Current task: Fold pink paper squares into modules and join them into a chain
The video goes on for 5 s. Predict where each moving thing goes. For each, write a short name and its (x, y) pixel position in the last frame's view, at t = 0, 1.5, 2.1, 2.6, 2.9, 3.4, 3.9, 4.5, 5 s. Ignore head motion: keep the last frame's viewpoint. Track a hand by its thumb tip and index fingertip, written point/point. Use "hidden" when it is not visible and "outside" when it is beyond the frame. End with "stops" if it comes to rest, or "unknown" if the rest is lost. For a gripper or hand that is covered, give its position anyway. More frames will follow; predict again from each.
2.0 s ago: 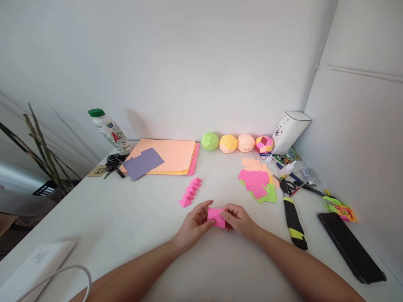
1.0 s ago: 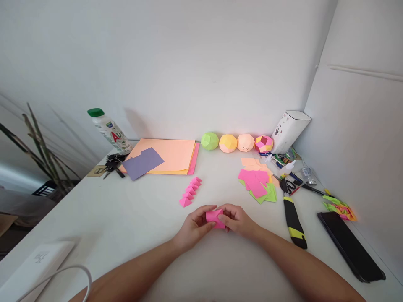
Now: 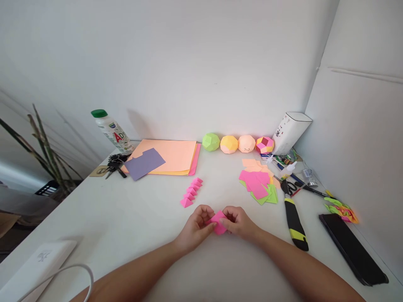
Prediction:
left hand: (216, 221)/(212, 215) (216, 219)/(224, 214) (216, 221)/(222, 225) (216, 221)/(219, 228) (216, 221)/(220, 228) (216, 221)/(219, 228) (216, 217)/(215, 227) (216, 216)/(217, 225) (215, 217)/(219, 221)
right hand: (219, 221)/(224, 224) (221, 217)/(222, 217) (222, 218)/(222, 216) (222, 216)/(224, 216) (222, 215)/(224, 216) (223, 214)/(224, 217) (222, 216)/(221, 217) (220, 217)/(217, 219) (220, 217)/(217, 220)

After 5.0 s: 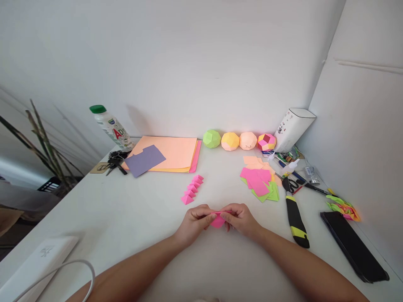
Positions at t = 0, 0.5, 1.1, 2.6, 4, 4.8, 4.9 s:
left hand: (216, 214)/(220, 218) (217, 215)/(213, 220) (215, 215)/(211, 220) (215, 217)/(207, 223) (222, 221)/(225, 213) (214, 212)/(218, 206) (215, 215)/(218, 204)
right hand: (221, 214)/(218, 217) (221, 216)/(219, 220) (221, 215)/(220, 219) (228, 207)/(229, 212) (221, 215)/(226, 220) stops

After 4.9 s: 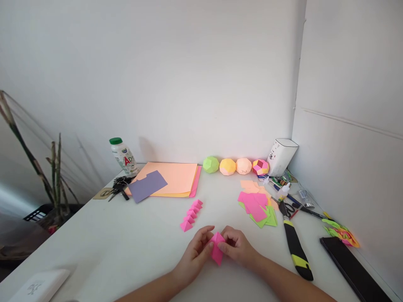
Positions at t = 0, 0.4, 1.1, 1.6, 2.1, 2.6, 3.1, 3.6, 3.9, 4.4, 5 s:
left hand: (212, 241)/(216, 230) (216, 248)/(222, 233) (218, 245)/(221, 249) (217, 243)/(224, 241) (217, 243)/(224, 247) (217, 243)/(222, 251) (217, 243)/(222, 252) (216, 240)/(217, 238) (217, 241)/(218, 240) (216, 242)/(215, 235) (215, 241)/(215, 242)
right hand: (218, 244)/(223, 250) (217, 248)/(219, 249) (220, 242)/(221, 239) (220, 240)/(221, 241) (220, 240)/(221, 243) (220, 240)/(221, 244) (220, 240)/(221, 245) (222, 236)/(224, 243) (220, 238)/(219, 240) (218, 242)/(213, 242) (219, 243)/(214, 247)

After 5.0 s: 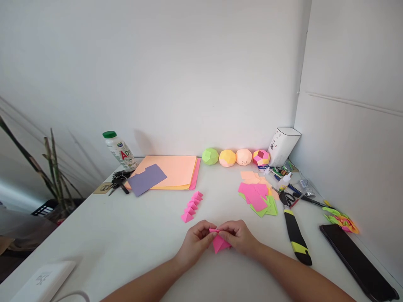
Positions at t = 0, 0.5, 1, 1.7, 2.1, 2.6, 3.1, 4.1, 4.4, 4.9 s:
folded pink paper piece: (219, 242) (220, 242) (219, 242) (220, 244) (220, 243) (221, 245) (217, 238) (218, 233) (216, 235) (217, 237)
left hand: (216, 232)/(216, 231) (217, 230)/(215, 235) (217, 229)/(212, 236) (218, 234)/(213, 239) (212, 233)/(208, 236) (216, 236)/(214, 242) (211, 230)/(206, 234) (212, 225)/(212, 222) (212, 226)/(211, 223) (217, 235)/(217, 227)
right hand: (219, 233)/(215, 236) (220, 234)/(217, 237) (220, 233)/(218, 238) (218, 235)/(217, 241) (221, 235)/(222, 241) (222, 238)/(222, 240) (226, 231)/(229, 231) (224, 222)/(222, 226) (221, 230)/(220, 227) (221, 230)/(219, 230)

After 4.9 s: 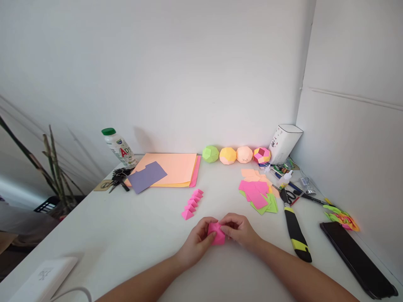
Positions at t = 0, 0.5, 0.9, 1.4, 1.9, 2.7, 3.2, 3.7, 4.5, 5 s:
folded pink paper piece: (217, 234) (216, 235) (216, 234) (216, 233) (216, 233) (216, 235) (217, 241) (218, 239) (218, 229) (215, 226)
left hand: (218, 232)/(218, 225) (217, 230)/(219, 225) (217, 230)/(219, 225) (216, 229)/(216, 221) (216, 231)/(221, 232) (216, 232)/(222, 233) (216, 233)/(221, 238) (217, 232)/(201, 245) (214, 226)/(213, 237) (216, 225)/(212, 224)
right hand: (221, 228)/(219, 227) (221, 228)/(220, 229) (221, 228)/(219, 229) (220, 231)/(215, 230) (220, 231)/(216, 230) (219, 231)/(218, 234) (220, 233)/(221, 237) (220, 232)/(222, 237) (222, 226)/(221, 228) (222, 227)/(218, 217)

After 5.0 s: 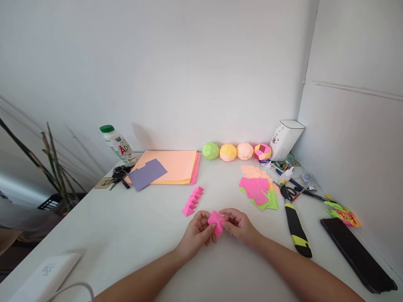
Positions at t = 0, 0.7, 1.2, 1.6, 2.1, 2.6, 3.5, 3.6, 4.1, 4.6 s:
left hand: (216, 221)/(212, 221) (217, 227)/(216, 212) (218, 227)/(218, 217) (216, 224)/(217, 216) (216, 225)/(218, 221) (217, 226)/(219, 223) (216, 225)/(216, 218) (216, 225)/(216, 218) (216, 226)/(217, 222) (216, 227)/(217, 233)
right hand: (222, 223)/(218, 214) (222, 226)/(218, 220) (223, 227)/(217, 223) (221, 229)/(215, 218) (222, 225)/(217, 222) (222, 225)/(217, 224) (221, 229)/(214, 223) (222, 228)/(215, 224) (221, 228)/(214, 230) (220, 227)/(216, 230)

